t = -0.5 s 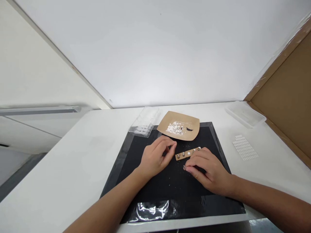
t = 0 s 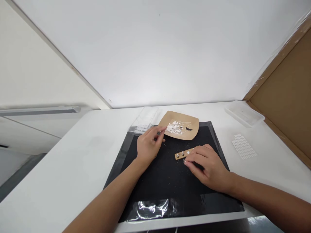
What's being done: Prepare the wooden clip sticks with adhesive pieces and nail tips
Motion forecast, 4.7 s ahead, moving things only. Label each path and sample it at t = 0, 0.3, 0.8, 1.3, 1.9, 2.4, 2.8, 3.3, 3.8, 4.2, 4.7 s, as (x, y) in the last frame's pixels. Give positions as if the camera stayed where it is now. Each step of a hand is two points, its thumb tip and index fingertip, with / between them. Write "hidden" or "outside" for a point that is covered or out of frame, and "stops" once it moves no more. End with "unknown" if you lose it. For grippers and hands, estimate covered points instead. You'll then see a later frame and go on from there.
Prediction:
dark decorated nail tip: (185, 161) (188, 151) (188, 148) (189, 148) (187, 152) stops
left hand: (164, 130)/(167, 128) (177, 148)/(179, 142) (184, 161)/(185, 150) (184, 159)/(182, 151) (183, 157)/(181, 152) stops
right hand: (187, 163)/(186, 164) (191, 151)/(188, 152) (192, 147)/(189, 145) (191, 148)/(187, 147) (189, 151)/(188, 153) (189, 154)/(188, 152) (191, 152)/(189, 153) (190, 154)/(189, 153) (190, 152)/(189, 153) (190, 152)/(189, 153) (193, 152)/(195, 151)

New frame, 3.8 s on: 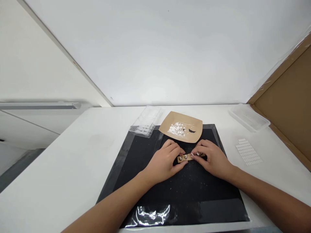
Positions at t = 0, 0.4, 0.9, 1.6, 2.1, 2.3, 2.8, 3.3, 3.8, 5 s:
dark decorated nail tip: (198, 154) (198, 154) (198, 153) (202, 149) (195, 173) (194, 174) (194, 172) (194, 167) (193, 163) (193, 167)
left hand: (186, 161)/(184, 156) (186, 161)/(184, 156) (186, 161)/(184, 156) (187, 162)/(187, 154) (192, 174)/(197, 174) (192, 175)/(196, 174) (190, 170)/(195, 172) (189, 165)/(193, 163) (186, 165)/(197, 161) (189, 168)/(196, 166)
right hand: (193, 156)/(192, 156) (193, 156)/(192, 156) (196, 155)/(198, 155) (199, 148)/(201, 151) (193, 175)/(198, 176) (192, 178)/(198, 177) (190, 181)/(195, 172) (191, 172)/(193, 175) (194, 167)/(193, 171) (195, 169)/(198, 176)

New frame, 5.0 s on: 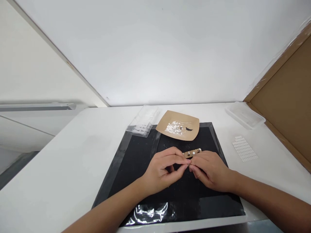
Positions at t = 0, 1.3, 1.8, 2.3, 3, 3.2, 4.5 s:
left hand: (185, 166)/(192, 164) (183, 171)/(184, 170) (182, 172)/(183, 171) (186, 171)/(183, 169) (187, 168)/(186, 166) (187, 168)/(186, 165) (187, 167)/(189, 165)
right hand: (191, 167)/(195, 174) (188, 170)/(192, 174) (187, 171)/(192, 176) (188, 171)/(191, 176) (190, 169)/(191, 174) (190, 169)/(191, 174) (188, 168)/(189, 170)

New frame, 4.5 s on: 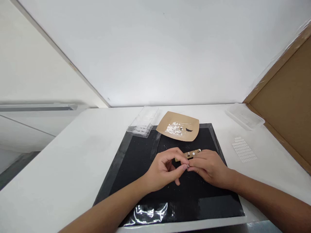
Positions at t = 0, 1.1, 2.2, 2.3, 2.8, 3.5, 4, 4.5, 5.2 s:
dark decorated nail tip: (188, 166) (188, 168) (189, 159) (189, 158) (189, 158) (190, 157) (191, 155) (190, 158) (187, 165)
left hand: (187, 167)/(189, 165) (180, 150)/(179, 152) (167, 144)/(166, 144) (169, 144)/(166, 144) (168, 144)/(168, 148) (164, 134)/(164, 136) (164, 132)/(167, 128) (182, 161)/(185, 150) (187, 170)/(191, 162)
right hand: (188, 168)/(189, 170) (188, 168)/(184, 168) (190, 161)/(186, 161) (190, 161)/(186, 161) (190, 161)/(185, 161) (191, 159)/(187, 159) (191, 157)/(187, 156) (189, 159)/(185, 156) (189, 166)/(186, 166)

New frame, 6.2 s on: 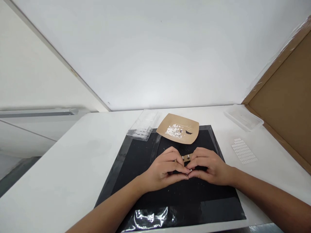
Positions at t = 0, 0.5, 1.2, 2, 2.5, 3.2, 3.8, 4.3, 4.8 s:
dark decorated nail tip: (190, 171) (188, 174) (196, 148) (192, 152) (192, 154) (193, 155) (193, 155) stops
left hand: (189, 178)/(191, 174) (189, 179)/(191, 174) (183, 162)/(186, 155) (183, 162)/(184, 156) (182, 162)/(181, 159) stops
right hand: (189, 176)/(187, 172) (192, 174)/(189, 172) (198, 149)/(193, 147) (194, 152)/(192, 153) (194, 155)/(193, 157) (196, 157)/(195, 157) (196, 157)/(196, 157) (200, 155)/(199, 154) (198, 153)/(200, 154)

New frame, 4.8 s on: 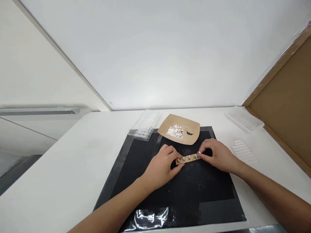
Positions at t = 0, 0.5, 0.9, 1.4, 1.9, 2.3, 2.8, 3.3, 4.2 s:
dark decorated nail tip: (199, 153) (198, 152) (192, 169) (191, 172) (190, 172) (192, 168) (190, 166) (189, 166) (192, 162)
left hand: (182, 163)/(182, 160) (183, 162)/(181, 159) (183, 168)/(189, 164) (189, 173)/(192, 170) (191, 177)/(193, 171) (188, 172)/(192, 172) (185, 167)/(190, 167) (183, 169)/(188, 168) (187, 171)/(192, 169)
right hand: (199, 154)/(201, 155) (198, 153)/(195, 154) (192, 172)/(189, 173) (192, 173)/(192, 175) (192, 173)/(193, 172) (192, 171)/(191, 167) (193, 168)/(191, 168) (193, 166)/(192, 167) (196, 161)/(193, 162)

